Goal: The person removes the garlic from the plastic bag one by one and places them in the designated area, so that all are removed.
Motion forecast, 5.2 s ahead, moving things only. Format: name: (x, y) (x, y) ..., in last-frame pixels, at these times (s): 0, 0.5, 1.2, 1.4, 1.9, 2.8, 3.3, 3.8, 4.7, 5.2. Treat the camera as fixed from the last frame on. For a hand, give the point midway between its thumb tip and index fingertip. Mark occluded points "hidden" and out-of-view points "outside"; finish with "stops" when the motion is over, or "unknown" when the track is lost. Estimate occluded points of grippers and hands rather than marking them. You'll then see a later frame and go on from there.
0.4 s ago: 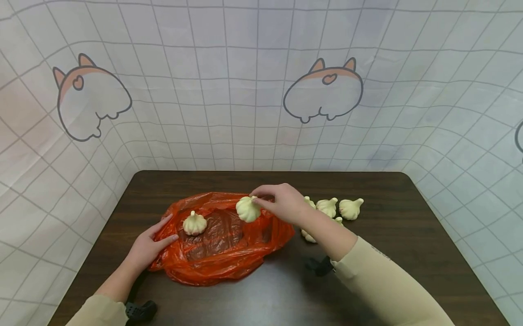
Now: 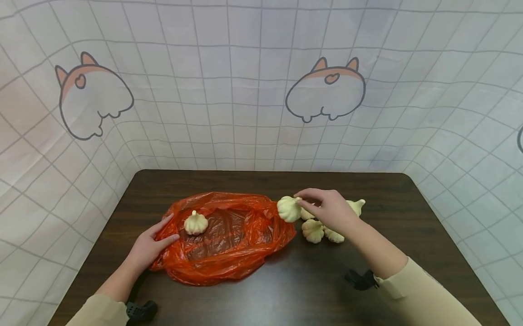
white garlic bulb: (288, 209) (348, 213) (361, 231) stops
right hand: (294, 200) (352, 205) (361, 219) (358, 221) (357, 218) (353, 203) (318, 193) (269, 194) (200, 210) (196, 214)

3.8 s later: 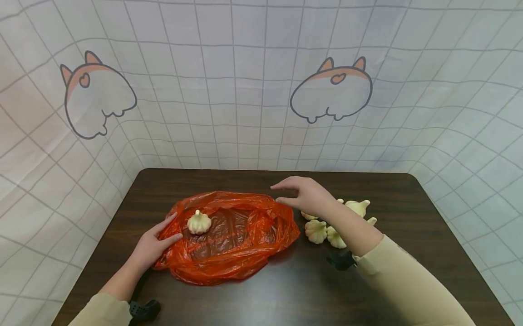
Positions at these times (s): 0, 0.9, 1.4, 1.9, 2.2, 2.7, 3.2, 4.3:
white garlic bulb: (199, 223) (199, 223) (199, 224) (203, 225) (210, 217) (225, 209) (261, 210) (324, 244)
right hand: (273, 194) (203, 209) (199, 213) (202, 213) (208, 205) (227, 197) (265, 200) (327, 234)

